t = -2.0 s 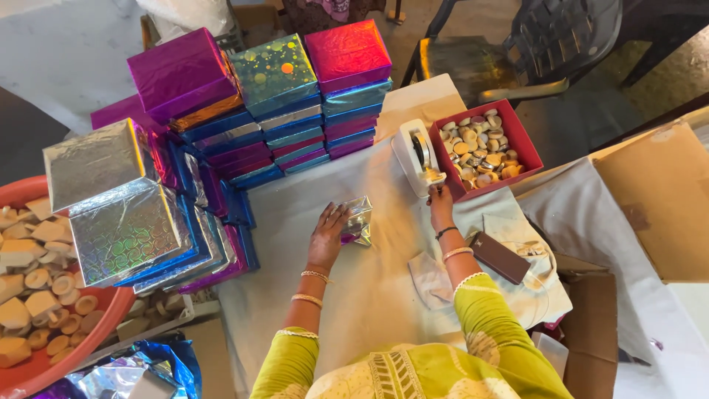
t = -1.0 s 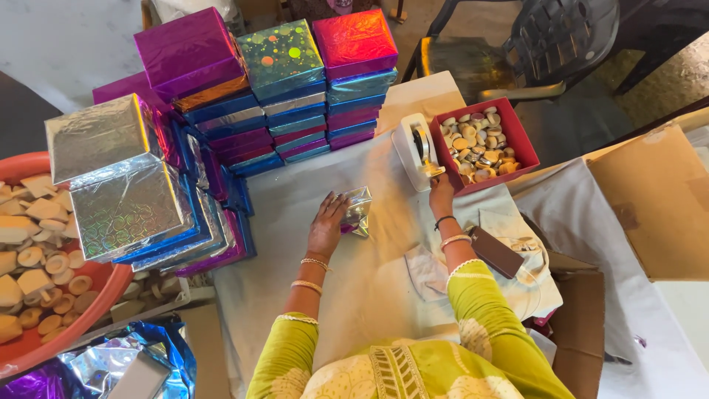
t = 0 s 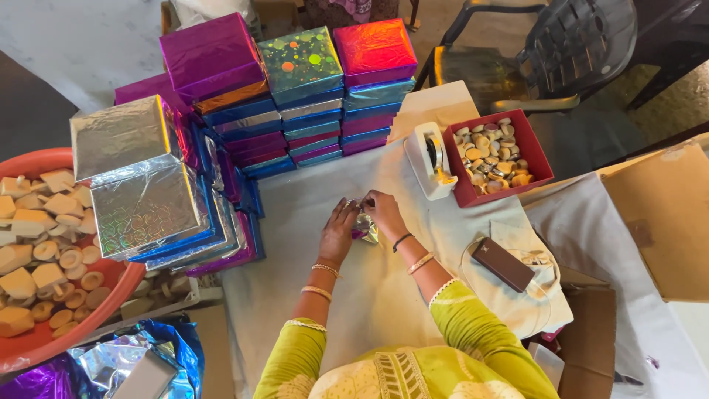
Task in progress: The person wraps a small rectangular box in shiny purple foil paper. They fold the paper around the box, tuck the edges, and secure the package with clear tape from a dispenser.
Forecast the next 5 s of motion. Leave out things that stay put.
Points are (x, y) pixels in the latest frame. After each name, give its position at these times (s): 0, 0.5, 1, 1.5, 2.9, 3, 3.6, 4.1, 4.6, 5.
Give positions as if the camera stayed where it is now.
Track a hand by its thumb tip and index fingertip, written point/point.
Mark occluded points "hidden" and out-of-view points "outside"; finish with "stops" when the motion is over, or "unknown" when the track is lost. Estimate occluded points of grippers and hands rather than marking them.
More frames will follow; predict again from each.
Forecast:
small box in purple and silver foil: (363, 221) (363, 220) (363, 219) (366, 217) (377, 203) (386, 206) stops
left hand: (347, 223)/(357, 208) (349, 223)/(357, 209) (347, 224)/(358, 203) (348, 222)/(357, 205) (357, 228)/(337, 208) (359, 222)/(332, 197) (368, 209)/(365, 191) (371, 200)/(369, 194) (379, 205)/(366, 181) (375, 205)/(364, 180)
right hand: (364, 204)/(366, 202) (361, 206)/(367, 189) (368, 205)/(373, 196) (371, 222)/(380, 206) (389, 210)/(392, 196) (388, 212)/(394, 194) (388, 214)/(391, 195) (387, 206)/(390, 198) (388, 205)/(393, 196) (414, 186)/(421, 180)

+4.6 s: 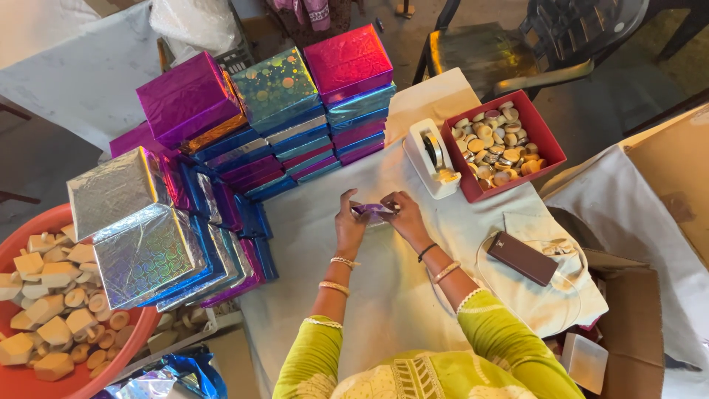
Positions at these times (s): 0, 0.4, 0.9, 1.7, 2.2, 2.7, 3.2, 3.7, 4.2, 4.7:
left hand: (371, 212)/(355, 190) (368, 213)/(353, 190) (370, 212)/(355, 192) (348, 209)/(345, 206) (365, 212)/(344, 203) (362, 207)/(345, 197) (354, 221)/(344, 216) (352, 217)/(350, 219) (359, 221)/(361, 216) (360, 228)/(365, 214)
right hand: (379, 212)/(383, 203) (397, 192)/(404, 185) (396, 199)/(409, 187) (373, 204)/(381, 195) (373, 206)/(380, 199) (375, 231)/(377, 226) (371, 228)/(365, 214) (371, 226)/(365, 213) (370, 224)/(366, 215) (378, 224)/(369, 202)

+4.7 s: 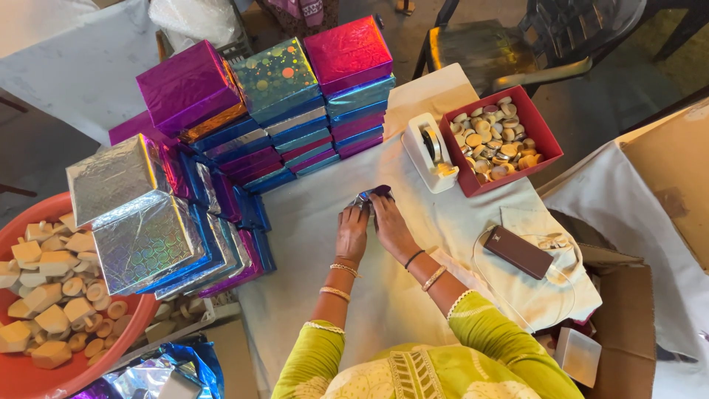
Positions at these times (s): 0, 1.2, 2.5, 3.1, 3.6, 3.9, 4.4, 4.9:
left hand: (362, 221)/(367, 207) (366, 223)/(369, 209) (364, 223)/(370, 206) (366, 223)/(370, 207) (366, 222)/(370, 207) (366, 222)/(368, 209) (364, 223)/(368, 207) (352, 210)/(347, 194)
right hand: (380, 217)/(372, 195) (386, 209)/(395, 192) (385, 211)/(381, 198) (376, 190)/(373, 180) (370, 197)/(371, 180) (369, 195)/(365, 189) (377, 204)/(377, 192) (379, 203)/(379, 189)

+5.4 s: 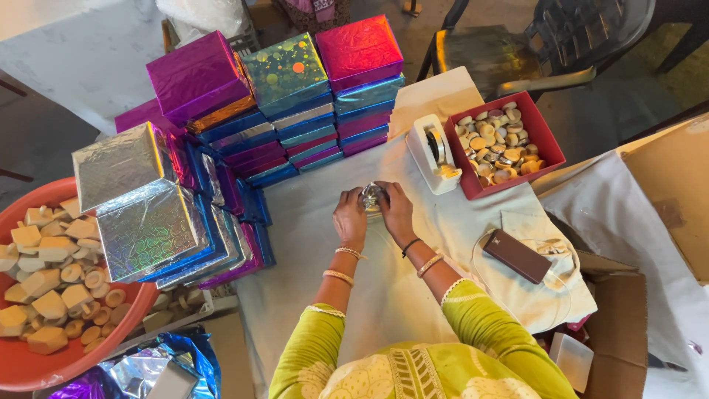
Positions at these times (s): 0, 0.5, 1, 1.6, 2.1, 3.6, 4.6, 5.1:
left hand: (359, 198)/(361, 188) (358, 200)/(362, 193) (365, 203)/(364, 192) (374, 199)/(364, 188) (363, 197)/(361, 192) (364, 205)/(359, 198) stops
right hand: (379, 193)/(377, 183) (381, 195)/(379, 191) (377, 195)/(379, 191) (374, 197)/(379, 190) (376, 198)/(374, 189) (377, 196)/(377, 191) (381, 198)/(389, 188) (388, 201)/(393, 195)

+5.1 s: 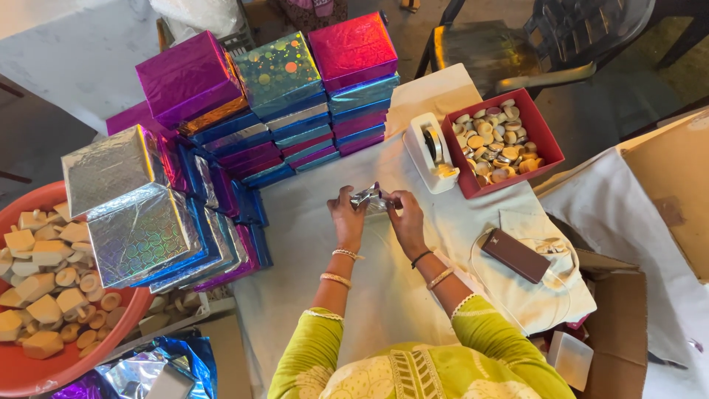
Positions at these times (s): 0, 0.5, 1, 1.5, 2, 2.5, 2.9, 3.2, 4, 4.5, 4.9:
left hand: (366, 203)/(353, 187) (363, 203)/(354, 188) (361, 206)/(352, 194) (368, 208)/(369, 205) (356, 213)/(353, 210) (363, 217)/(367, 202) (363, 220)/(369, 204) stops
right hand: (386, 202)/(391, 196) (381, 207)/(380, 200) (381, 206)/(376, 194) (377, 204)/(375, 191) (377, 205)/(376, 190) (377, 205)/(374, 191) (378, 205)/(371, 188) (381, 203)/(375, 183) (380, 178)/(373, 171) (380, 179)/(377, 174) (371, 183)/(368, 178)

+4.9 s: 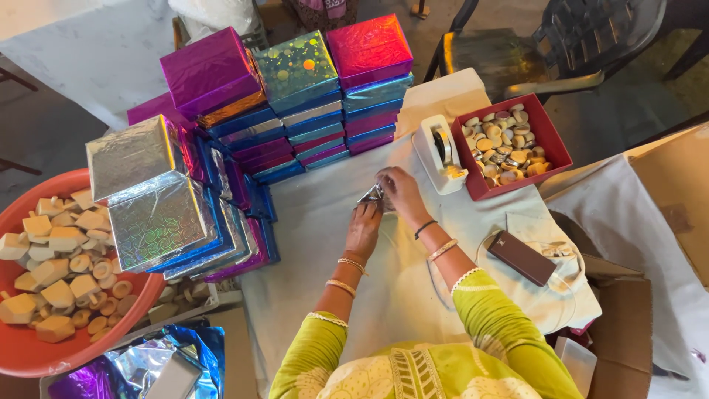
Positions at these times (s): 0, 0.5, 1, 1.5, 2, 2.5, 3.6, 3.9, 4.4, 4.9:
left hand: (374, 220)/(380, 206) (375, 218)/(381, 203) (373, 218)/(380, 198) (370, 206)/(368, 193) (368, 195)/(366, 185) (366, 196)/(369, 191) (376, 197)/(364, 190) (386, 197)/(372, 199) (376, 201)/(371, 199) (367, 208)/(365, 198)
right hand: (381, 182)/(379, 176) (381, 183)/(380, 180) (393, 193)/(394, 184) (388, 199)/(390, 182) (391, 193)/(387, 182) (392, 197)/(385, 188) (384, 194)/(387, 184) (387, 192)/(388, 188) (389, 191)/(388, 188) (382, 191)/(385, 189)

